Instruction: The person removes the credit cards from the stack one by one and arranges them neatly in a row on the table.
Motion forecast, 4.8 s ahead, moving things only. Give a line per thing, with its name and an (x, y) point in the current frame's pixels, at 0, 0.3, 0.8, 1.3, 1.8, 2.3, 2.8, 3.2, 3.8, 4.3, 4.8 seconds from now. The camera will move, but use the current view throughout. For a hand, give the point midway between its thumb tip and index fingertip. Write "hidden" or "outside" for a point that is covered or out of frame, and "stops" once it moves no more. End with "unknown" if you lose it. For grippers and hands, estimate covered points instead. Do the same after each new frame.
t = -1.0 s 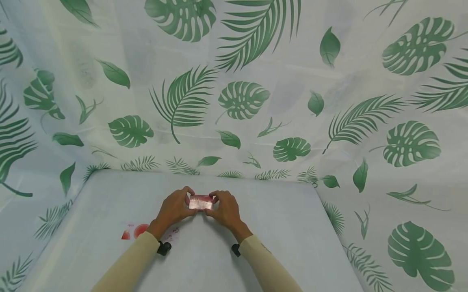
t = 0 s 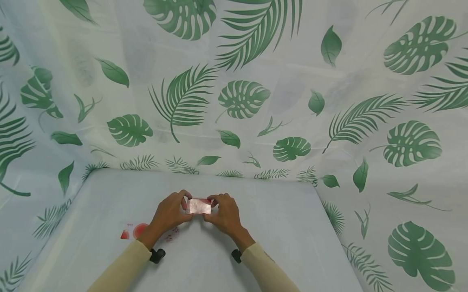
red VIP card: (199, 206) (199, 209) (198, 214) (197, 219) (195, 226) (195, 228) stops
left hand: (200, 206) (200, 209) (199, 213) (199, 220) (198, 225) (197, 228) (198, 229) (198, 229) (198, 230) (199, 226) (200, 220)
right hand: (213, 206) (213, 208) (212, 212) (212, 219) (211, 226) (210, 228) (211, 229) (211, 230) (211, 230) (212, 226) (215, 219)

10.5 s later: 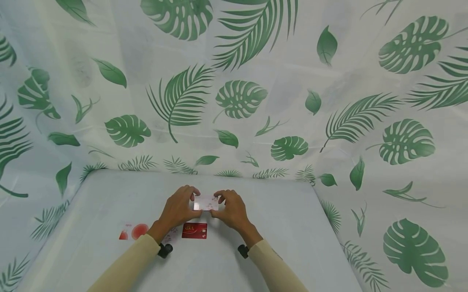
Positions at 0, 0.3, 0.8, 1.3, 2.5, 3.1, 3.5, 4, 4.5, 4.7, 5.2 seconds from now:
pale pink floral card: (206, 203) (207, 204) (209, 207) (212, 210) (216, 218) (218, 222) (219, 224) (222, 227) stops
left hand: (209, 203) (211, 203) (212, 205) (216, 208) (220, 217) (222, 221) (223, 223) (225, 226) stops
right hand: (220, 202) (221, 204) (223, 206) (226, 210) (231, 218) (232, 222) (234, 225) (236, 228) stops

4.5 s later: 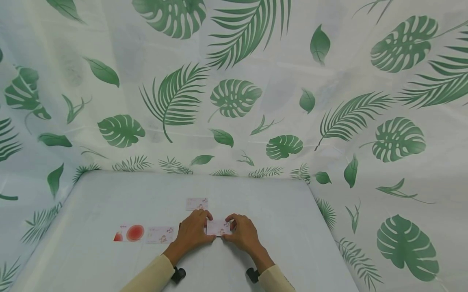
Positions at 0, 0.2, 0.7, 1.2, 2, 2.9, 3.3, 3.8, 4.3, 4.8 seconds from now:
left hand: (222, 227) (222, 227) (221, 228) (221, 228) (220, 225) (211, 216) (208, 213) (203, 209) (200, 206) (200, 203)
right hand: (233, 228) (233, 228) (232, 228) (232, 229) (230, 224) (225, 216) (222, 213) (217, 209) (214, 205) (212, 203)

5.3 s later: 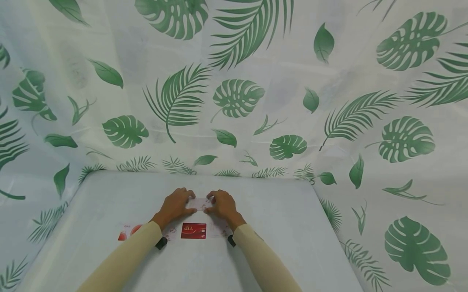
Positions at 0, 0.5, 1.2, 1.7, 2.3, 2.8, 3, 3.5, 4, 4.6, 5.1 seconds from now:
pale pink floral card: (200, 204) (200, 203) (200, 204) (200, 203) (202, 202) (202, 202) (204, 202) (207, 203) (211, 205) (214, 207) (216, 209)
left hand: (204, 203) (204, 203) (204, 205) (205, 203) (206, 202) (207, 203) (209, 202) (212, 203) (215, 205) (219, 206) (221, 208)
right hand: (214, 203) (214, 202) (214, 203) (215, 203) (215, 202) (216, 202) (217, 202) (221, 203) (224, 205) (228, 207) (230, 209)

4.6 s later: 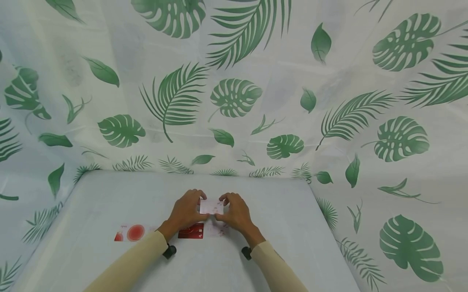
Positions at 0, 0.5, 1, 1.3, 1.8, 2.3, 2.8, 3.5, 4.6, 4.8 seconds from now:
pale pink floral card: (211, 207) (214, 208) (217, 209) (218, 210) (223, 211) (226, 214) (231, 215) (235, 219) (240, 225) (242, 225)
left hand: (216, 206) (219, 208) (221, 208) (222, 209) (225, 211) (227, 213) (232, 214) (233, 218) (238, 224) (239, 225)
right hand: (225, 206) (228, 208) (230, 209) (232, 211) (236, 213) (240, 215) (244, 216) (249, 219) (255, 224) (256, 225)

